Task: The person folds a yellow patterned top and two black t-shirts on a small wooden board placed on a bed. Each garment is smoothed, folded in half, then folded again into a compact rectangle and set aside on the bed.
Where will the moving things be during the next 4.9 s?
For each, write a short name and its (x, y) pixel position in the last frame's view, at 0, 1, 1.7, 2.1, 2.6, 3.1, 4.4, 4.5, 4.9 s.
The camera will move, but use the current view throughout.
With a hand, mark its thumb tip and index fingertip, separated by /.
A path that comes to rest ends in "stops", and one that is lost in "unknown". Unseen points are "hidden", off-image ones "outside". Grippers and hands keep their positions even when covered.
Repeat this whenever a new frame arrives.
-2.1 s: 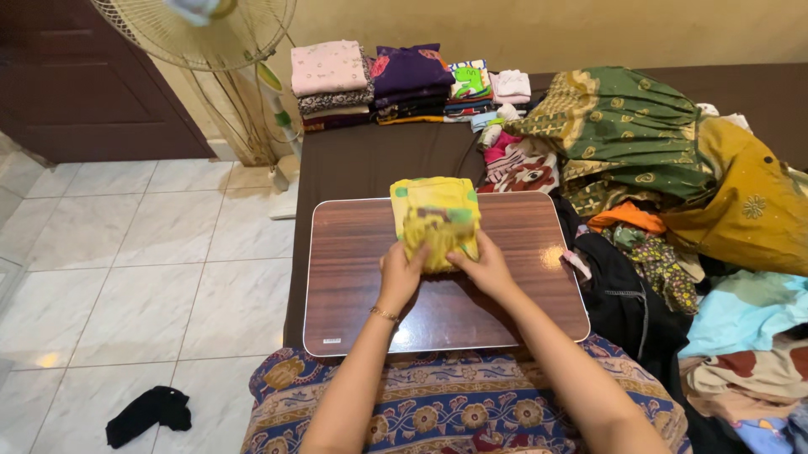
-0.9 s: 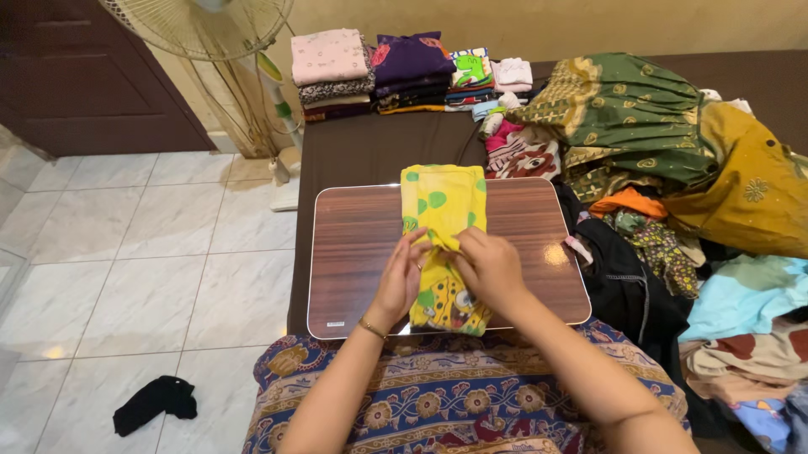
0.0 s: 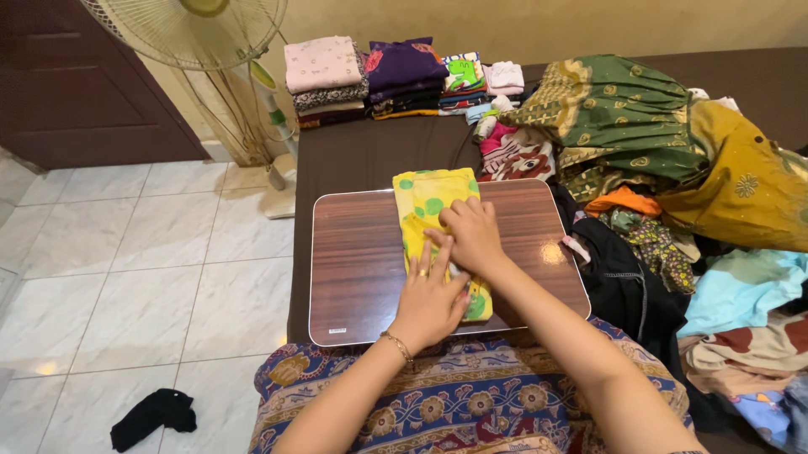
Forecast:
yellow SpongeBob patterned top: (442, 245) (442, 249) (444, 254) (441, 218) stops
left hand: (469, 305)/(470, 280) (419, 241)/(416, 230) (423, 280)/(447, 255) (429, 244)/(431, 241) (422, 221)/(418, 241) (408, 230)/(403, 241) (430, 221)/(428, 201) (447, 214)/(441, 189) (447, 219)/(438, 193)
right hand: (430, 240)/(444, 230) (486, 277)/(463, 259) (480, 287)/(458, 266) (475, 225)/(459, 225) (439, 224)/(445, 198) (425, 222)/(434, 188) (463, 207)/(476, 180) (453, 198)/(471, 184) (457, 190)/(462, 194)

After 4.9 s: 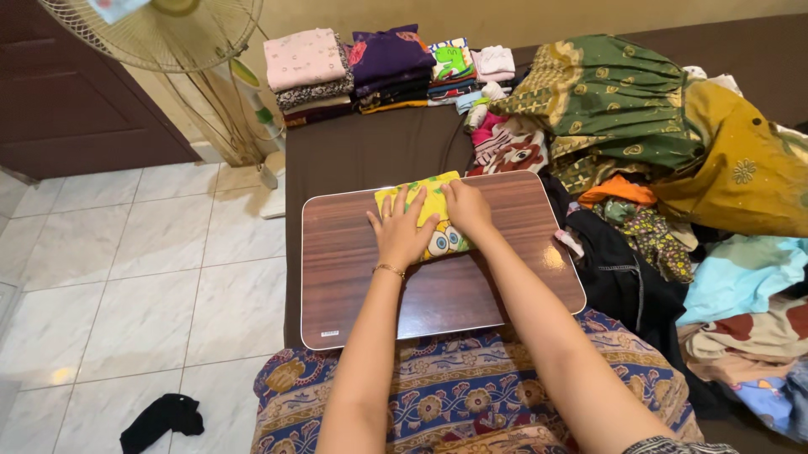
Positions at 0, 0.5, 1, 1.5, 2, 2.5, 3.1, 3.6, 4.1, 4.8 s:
yellow SpongeBob patterned top: (425, 217) (424, 217) (423, 180) (418, 213) (417, 244) (398, 233) (369, 200) (397, 155) stops
black Mbappé number 10 jersey: (620, 277) (620, 277) (620, 277) (620, 277) (620, 277) (620, 277) (620, 277) (587, 291) (528, 239) (482, 263)
left hand: (433, 216)/(423, 190) (384, 209)/(377, 192) (401, 192)/(405, 189) (402, 224)/(383, 199) (403, 257)/(403, 226) (378, 213)/(367, 191) (377, 216)/(366, 200) (390, 230)/(383, 216) (464, 278)/(459, 256) (361, 225)/(354, 215)
right hand: (443, 186)/(449, 190) (416, 265)/(406, 214) (446, 181)/(429, 176) (442, 221)/(444, 217) (446, 257)/(439, 248) (392, 251)/(381, 254) outside/(424, 428) (522, 256)/(534, 242) (496, 178)/(517, 181) (419, 446)/(411, 426)

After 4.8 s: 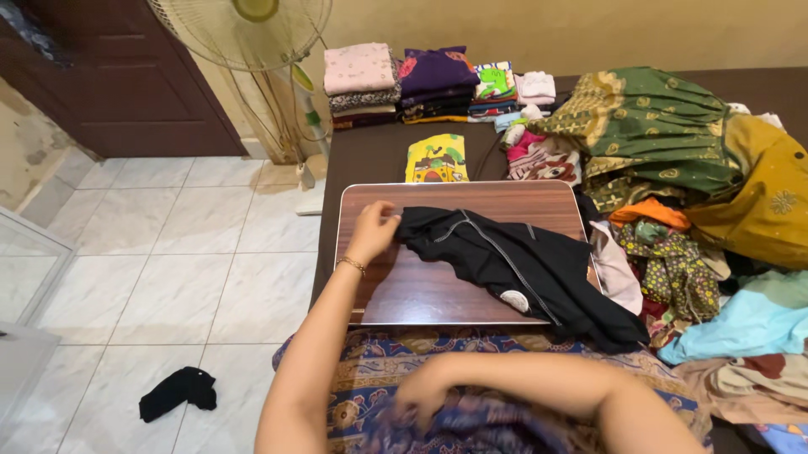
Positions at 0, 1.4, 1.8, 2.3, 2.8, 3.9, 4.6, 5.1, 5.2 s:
black Mbappé number 10 jersey: (511, 262) (496, 152) (451, 229) (450, 222) (452, 235) (466, 237) (472, 237) (459, 298) (466, 287)
left hand: (396, 217)/(390, 207) (390, 129)/(383, 118) (373, 177)/(377, 161) (437, 260)/(437, 255) (423, 264)/(423, 263) (483, 335)/(493, 343) (422, 209)/(442, 200) (436, 246)/(459, 260) (429, 228)/(453, 243)
right hand: (426, 437)/(419, 417) (620, 113)/(616, 89) (433, 292)/(416, 274) (506, 268)/(511, 262) (499, 302)/(502, 299) (474, 189)/(452, 182) (528, 183)/(507, 172) (508, 203)/(483, 195) (521, 209)/(494, 201)

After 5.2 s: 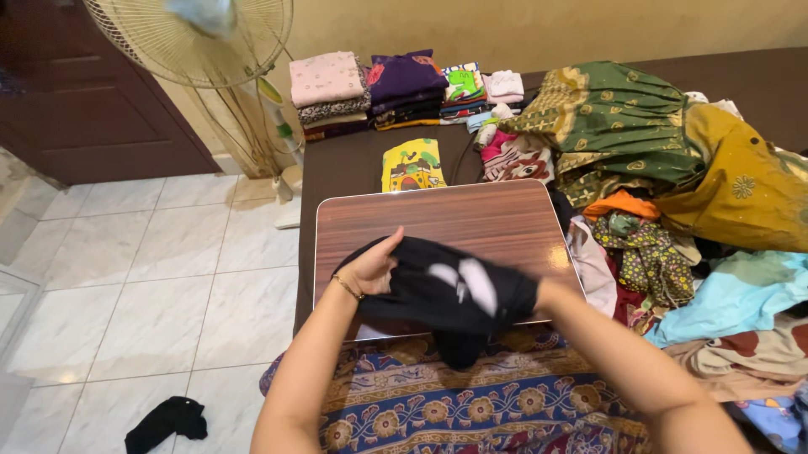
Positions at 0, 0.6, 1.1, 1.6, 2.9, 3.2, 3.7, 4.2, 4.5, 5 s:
black Mbappé number 10 jersey: (448, 293) (425, 164) (446, 248) (444, 262) (433, 278) (436, 277) (441, 284) (506, 255) (451, 247) (428, 272)
left hand: (406, 239)/(432, 251) (317, 113)/(321, 105) (327, 274)/(312, 271) (421, 271)/(415, 234) (349, 177)/(352, 178) (338, 187)/(335, 192) (377, 171)/(379, 167) (416, 283)/(416, 261) (318, 210)/(317, 189) (384, 235)/(370, 213)
right hand: (494, 215)/(467, 208) (563, 102)/(577, 94) (575, 266)/(579, 225) (457, 268)/(463, 232) (470, 228)/(471, 216) (519, 185)/(529, 183) (474, 198)/(479, 148) (539, 107)/(536, 99) (574, 141)/(576, 129) (476, 232)/(492, 206)

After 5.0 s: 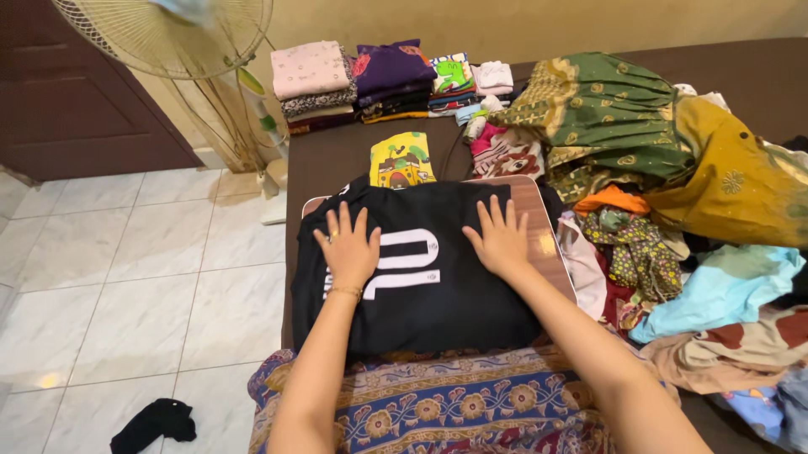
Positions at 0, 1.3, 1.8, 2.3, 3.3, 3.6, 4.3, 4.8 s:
black Mbappé number 10 jersey: (423, 267) (419, 253) (424, 251) (435, 251) (437, 224) (441, 245) (437, 245) (420, 248)
left hand: (377, 231)/(362, 209) (363, 226)/(354, 205) (369, 357)/(355, 302) (329, 329)/(325, 326) (331, 226)/(324, 201) (337, 285)/(341, 256) (370, 254)/(360, 230) (345, 279)/(346, 264)
right hand: (470, 227)/(487, 200) (472, 235)/(477, 209) (529, 304)/(529, 293) (560, 284)/(549, 279) (545, 214)/(543, 203) (548, 261)/(547, 238) (483, 255)/(499, 226) (513, 264)/(519, 249)

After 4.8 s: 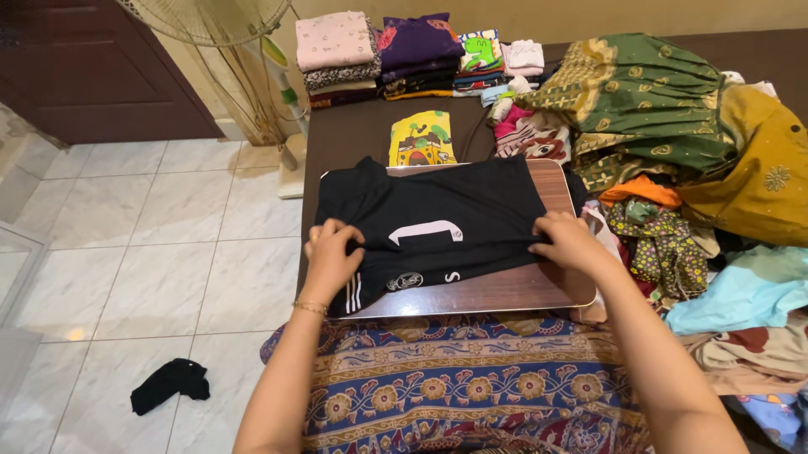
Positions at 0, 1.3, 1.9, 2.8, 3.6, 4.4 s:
black Mbappé number 10 jersey: (436, 227) (433, 221) (436, 222) (453, 202) (456, 210) (460, 217)
left hand: (359, 254)/(360, 240) (375, 218)/(370, 216) (358, 198)/(328, 170) (352, 228)/(333, 234) (341, 239)/(340, 230) (422, 246)/(422, 239)
right hand: (530, 249)/(537, 234) (524, 200)/(534, 192) (524, 209)/(549, 187) (551, 214)/(568, 206) (567, 211)/(574, 198) (479, 245)/(473, 232)

